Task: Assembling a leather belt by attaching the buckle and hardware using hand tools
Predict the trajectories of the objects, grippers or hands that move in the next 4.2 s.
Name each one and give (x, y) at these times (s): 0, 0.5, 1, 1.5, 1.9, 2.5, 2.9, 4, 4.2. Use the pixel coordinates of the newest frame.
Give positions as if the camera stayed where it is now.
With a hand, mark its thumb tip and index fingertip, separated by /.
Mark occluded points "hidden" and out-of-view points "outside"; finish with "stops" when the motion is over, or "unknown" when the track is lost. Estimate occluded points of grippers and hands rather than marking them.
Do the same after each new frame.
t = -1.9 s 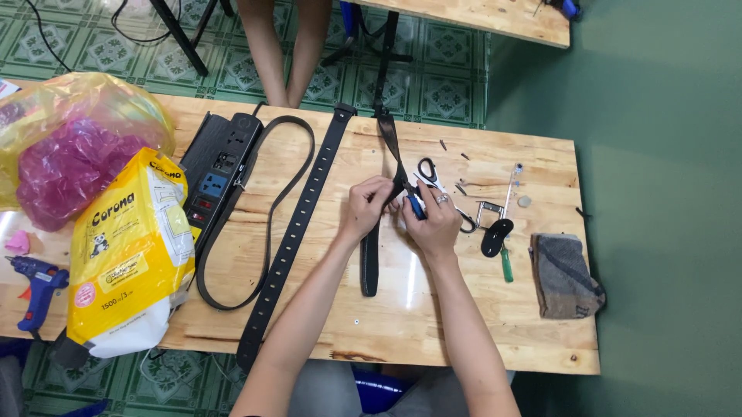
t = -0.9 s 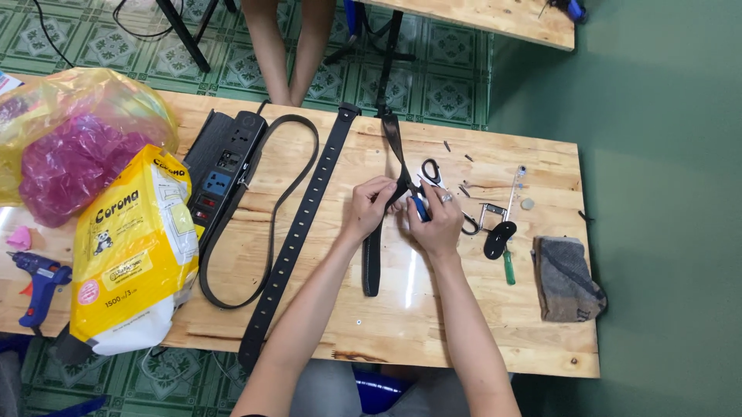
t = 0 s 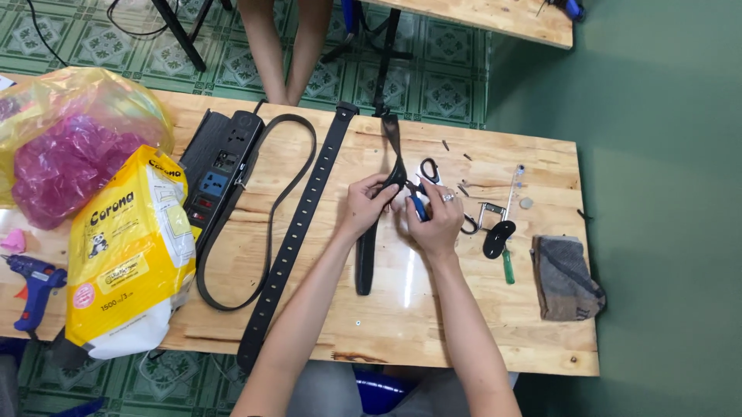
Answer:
left hand: (399, 188)/(399, 180) (380, 162)/(388, 181) (384, 167)/(389, 177) (390, 173)/(393, 174) (392, 176)/(390, 164) (402, 183)/(396, 172) (397, 182)/(387, 178) (391, 187)/(388, 181) (392, 187)/(390, 182)

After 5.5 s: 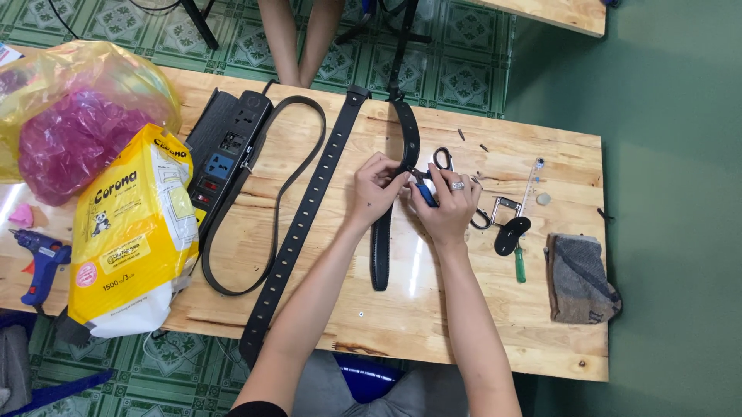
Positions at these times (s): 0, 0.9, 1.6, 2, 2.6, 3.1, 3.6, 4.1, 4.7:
left hand: (407, 173)/(405, 166) (405, 176)/(407, 169) (405, 175)/(406, 166) (405, 170)/(407, 167) (403, 169)/(407, 171) (401, 167)/(403, 168) (393, 162)/(391, 149) (389, 155)/(398, 149) (389, 163)/(393, 158)
right hand: (412, 182)/(429, 167) (412, 182)/(429, 169) (418, 185)/(427, 170) (416, 183)/(426, 171) (418, 182)/(426, 170) (421, 179)/(435, 166) (422, 178)/(438, 166) (417, 187)/(431, 173) (406, 192)/(421, 183)

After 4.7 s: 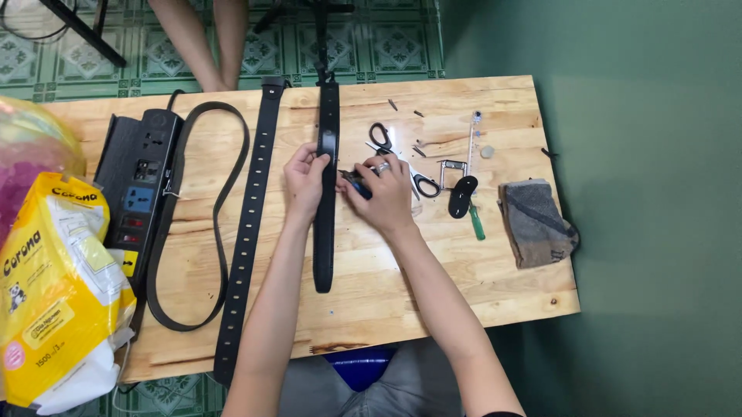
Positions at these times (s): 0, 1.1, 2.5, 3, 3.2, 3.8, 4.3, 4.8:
small black oval leather piece: (461, 197) hidden (472, 193) (462, 199) (462, 199) (453, 207) (450, 208) (446, 208)
left hand: (323, 153)/(325, 147) (319, 152)/(320, 146) (319, 150)/(323, 145) (320, 150)/(323, 145) (319, 149)/(323, 144) (319, 149)/(321, 143) (319, 147)/(321, 143) (336, 156)/(336, 135)
right hand: (341, 182)/(355, 168) (421, 204)/(420, 203) (476, 216)/(469, 208) (491, 200)/(480, 170) (484, 196)/(481, 186) (471, 204)/(466, 199) (397, 169)/(398, 156) (348, 167)/(355, 160)

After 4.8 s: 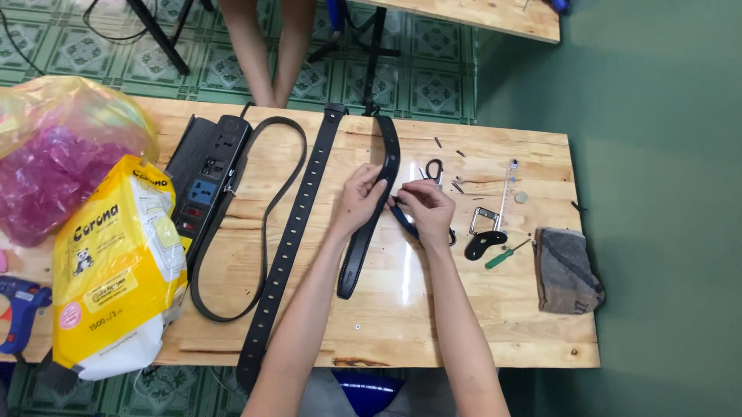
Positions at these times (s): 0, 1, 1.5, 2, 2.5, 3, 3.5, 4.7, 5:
black stitched leather belt: (387, 177) (396, 179) stops
left hand: (388, 180)/(391, 161) (393, 187)/(400, 169) (392, 188)/(398, 170) (391, 190)/(398, 173) (395, 190)/(399, 172) (394, 189)/(397, 172) (410, 205)/(399, 182) (391, 193)/(394, 182) (392, 195)/(399, 185)
right hand: (398, 192)/(406, 186) (396, 188)/(401, 183) (395, 188)/(414, 165) (397, 189)/(415, 169) (397, 187)/(413, 171) (398, 186)/(424, 164) (404, 184)/(429, 166) (391, 186)/(405, 172) (393, 188)/(403, 173)

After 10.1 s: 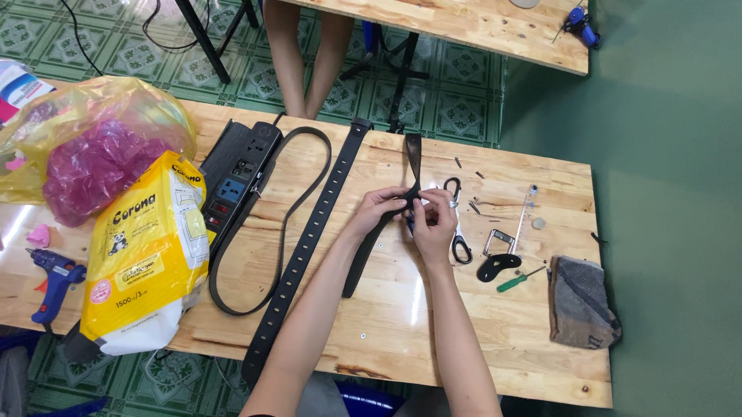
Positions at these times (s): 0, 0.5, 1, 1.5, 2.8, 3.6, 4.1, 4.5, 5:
left hand: (405, 204)/(411, 191) (408, 209)/(413, 197) (406, 212)/(413, 204) (407, 207)/(414, 198) (409, 207)/(414, 198) (410, 208)/(414, 195) (409, 208)/(413, 195) (413, 215)/(417, 199) (411, 217)/(418, 200)

